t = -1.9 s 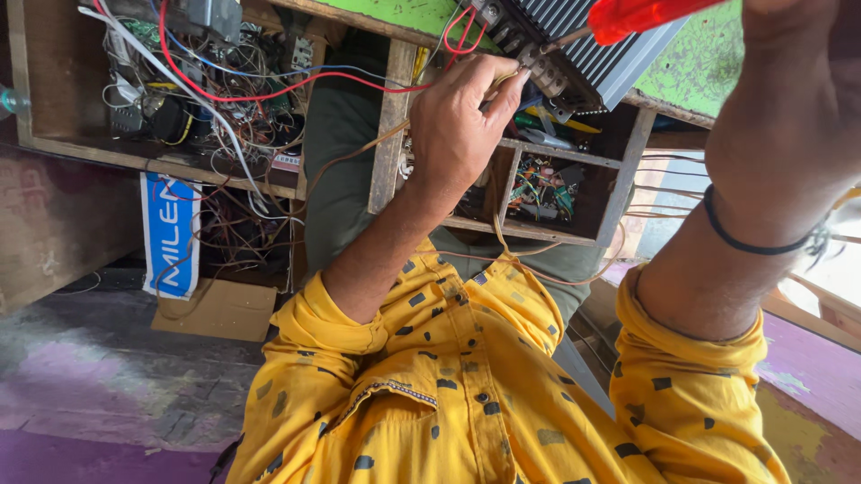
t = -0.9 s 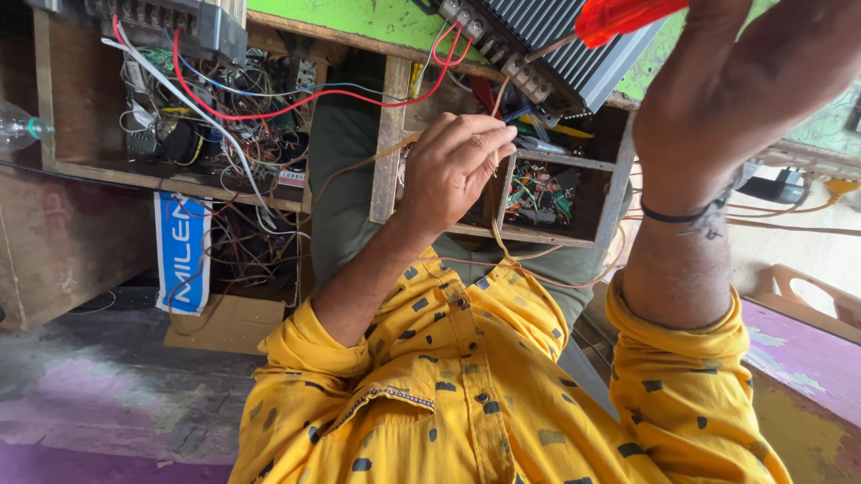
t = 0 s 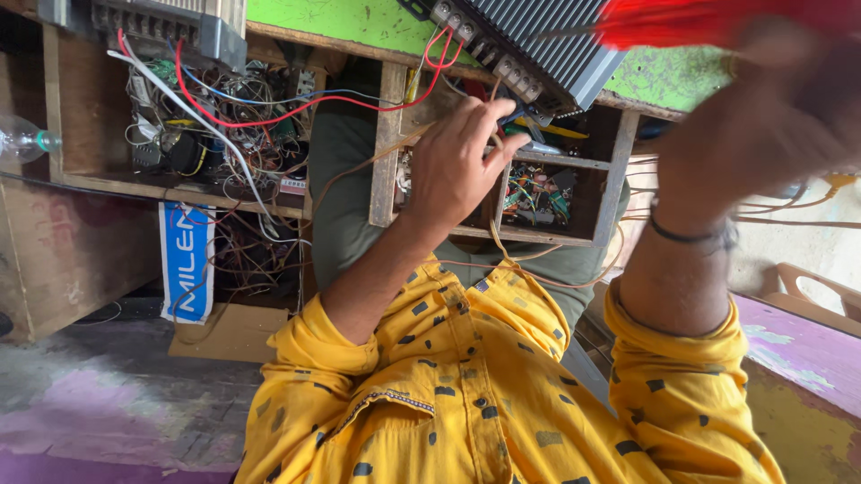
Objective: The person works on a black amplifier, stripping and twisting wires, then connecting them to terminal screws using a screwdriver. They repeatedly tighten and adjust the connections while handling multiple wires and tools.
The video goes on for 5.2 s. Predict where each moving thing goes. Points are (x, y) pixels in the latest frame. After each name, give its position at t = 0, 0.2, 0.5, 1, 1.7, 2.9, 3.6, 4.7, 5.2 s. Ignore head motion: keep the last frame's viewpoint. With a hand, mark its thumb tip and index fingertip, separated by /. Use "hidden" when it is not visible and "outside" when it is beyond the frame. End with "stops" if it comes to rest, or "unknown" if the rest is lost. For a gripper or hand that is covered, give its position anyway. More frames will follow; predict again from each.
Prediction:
red-handled screwdriver: (632, 24) (844, 68) (680, 102) (699, 49) stops
black ribbed amplifier: (538, 38) (538, 38) (554, 42) (524, 1) outside outside (556, 0) stops
brown two-core wire: (387, 149) (407, 146) (407, 146) (376, 145) (333, 144) (342, 113) (355, 111) stops
left hand: (526, 137)/(508, 103) (573, 131)/(553, 57) (568, 113)/(563, 54) (490, 106)/(475, 40) (438, 91)/(436, 70) (474, 114)/(459, 105) (483, 125)/(473, 113) stops
right hand: (720, 36)/(792, 29) (803, 158)/outside (628, 135)/(657, 141) (721, 141)/(781, 139) (787, 155)/(817, 144) (497, 71)/outside (507, 74)/outside stops

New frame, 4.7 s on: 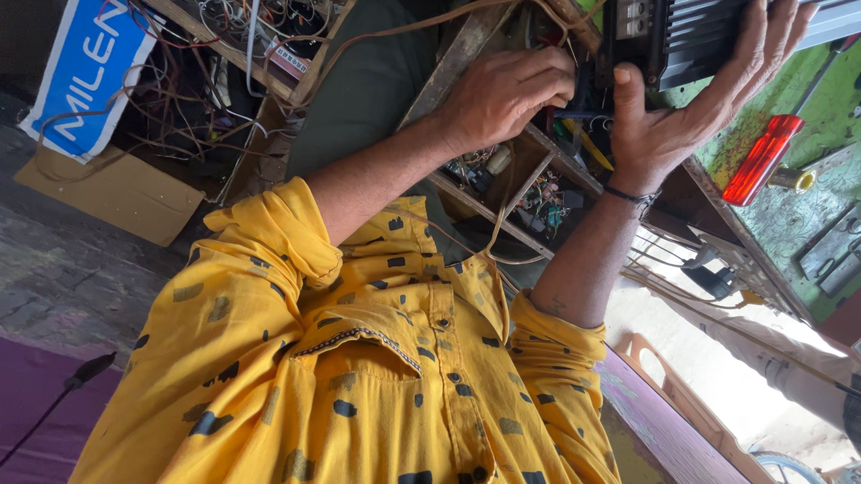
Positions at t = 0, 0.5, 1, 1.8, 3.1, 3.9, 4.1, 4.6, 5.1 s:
black ribbed amplifier: (713, 30) (714, 30) (710, 31) (760, 26) (742, 75) (763, 62) (770, 57) (797, 15) outside
brown two-core wire: (444, 17) (441, 19) (439, 19) (479, 63) (434, 72) stops
left hand: (564, 104)/(566, 93) (563, 105)/(566, 95) (567, 105)/(567, 92) (559, 157)/(571, 148) (627, 58)/(658, 41) (623, 57)/(639, 31) (626, 52)/(644, 27) (656, 55)/(660, 31) (720, 65)/(701, 27)
right hand: (617, 78)/(761, 12) (620, 76)/(762, 11) (633, 77)/(766, 11) (693, 134)/(774, 58) (729, 131)/(775, 77) (727, 127)/(772, 75) (730, 126)/(773, 75) (737, 123)/(779, 71) (758, 64)/(818, 3)

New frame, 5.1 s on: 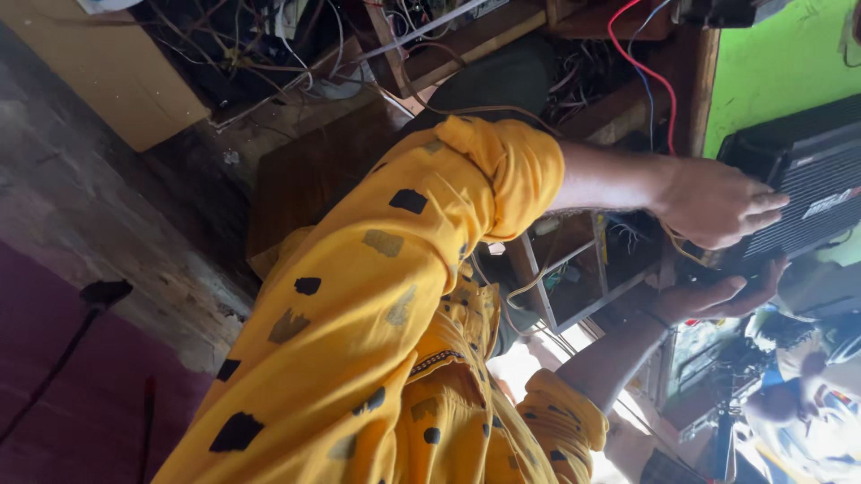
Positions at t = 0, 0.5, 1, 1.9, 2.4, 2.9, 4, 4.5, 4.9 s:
black ribbed amplifier: (805, 188) (807, 220) (765, 271) (765, 271) (708, 257) stops
small clear blade fuse: hidden hidden (644, 293) (629, 299) (691, 220) (693, 223) (696, 225) stops
left hand: (731, 241)/(727, 210) (711, 240)/(718, 221) (629, 301)/(653, 280) (623, 304)/(635, 293) (677, 225)/(690, 212) (680, 227)/(691, 219) (684, 228)/(695, 219) stops
right hand: (766, 257)/(796, 235) (738, 295)/(764, 270) (647, 327)/(657, 304) (638, 302)/(635, 303) (739, 270)/(729, 275) (731, 267)/(716, 277) (730, 268)/(723, 274) (730, 267)/(722, 276) (732, 266)/(729, 271)

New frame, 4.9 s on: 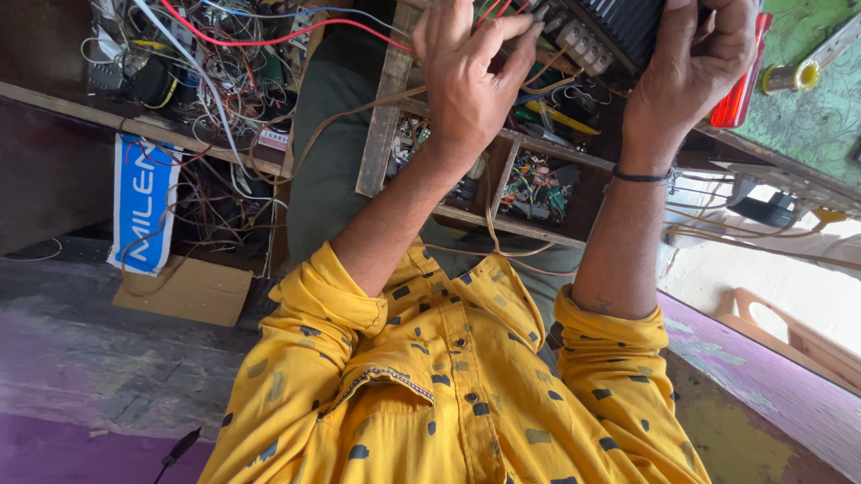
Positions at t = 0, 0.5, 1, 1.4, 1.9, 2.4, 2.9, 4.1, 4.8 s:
black ribbed amplifier: (622, 30) (618, 29) (617, 21) (625, 11) (629, 18) (630, 21) (630, 20) (626, 10) (625, 10)
right hand: outside/(685, 2) outside outside outside outside outside/(684, 1) outside stops

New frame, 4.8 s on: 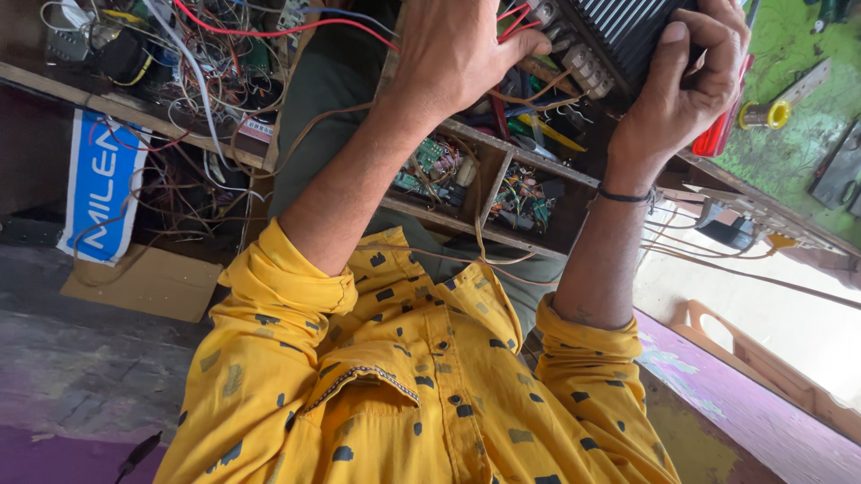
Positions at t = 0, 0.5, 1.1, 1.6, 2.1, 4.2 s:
black ribbed amplifier: (619, 38) (634, 8) outside (587, 193) (584, 215) outside
right hand: (677, 26)/(673, 25) outside (727, 78)/(800, 20) (531, 228)/(570, 173) (539, 220)/(549, 174) (677, 114)/(707, 93)

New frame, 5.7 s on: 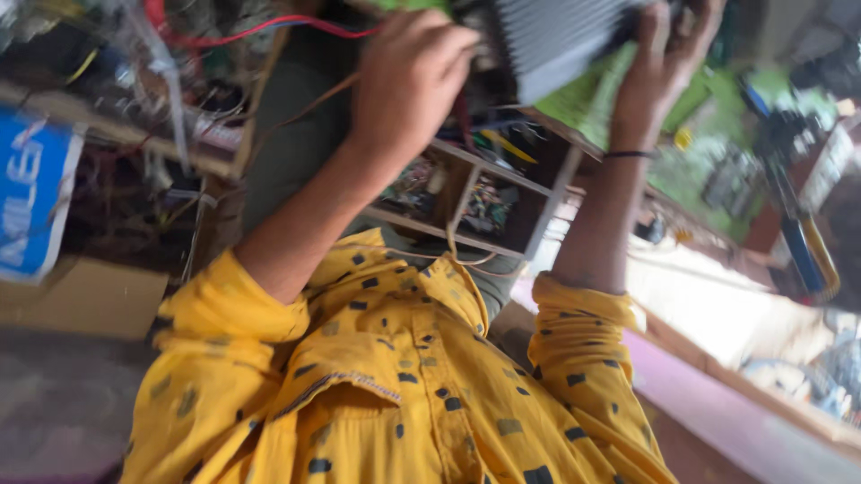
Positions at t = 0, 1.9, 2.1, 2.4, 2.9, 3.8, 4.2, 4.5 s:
red-handled screwdriver: hidden hidden outside outside outside outside (696, 3) (689, 8)
black ribbed amplifier: (565, 38) (555, 14) stops
left hand: (470, 51)/(467, 38) (542, 37)/(511, 47) (529, 40)/(494, 44) (506, 44)/(475, 46) (493, 54)/(469, 53) (476, 35)/(466, 46) (485, 38)/(470, 16) (477, 42)/(464, 38)

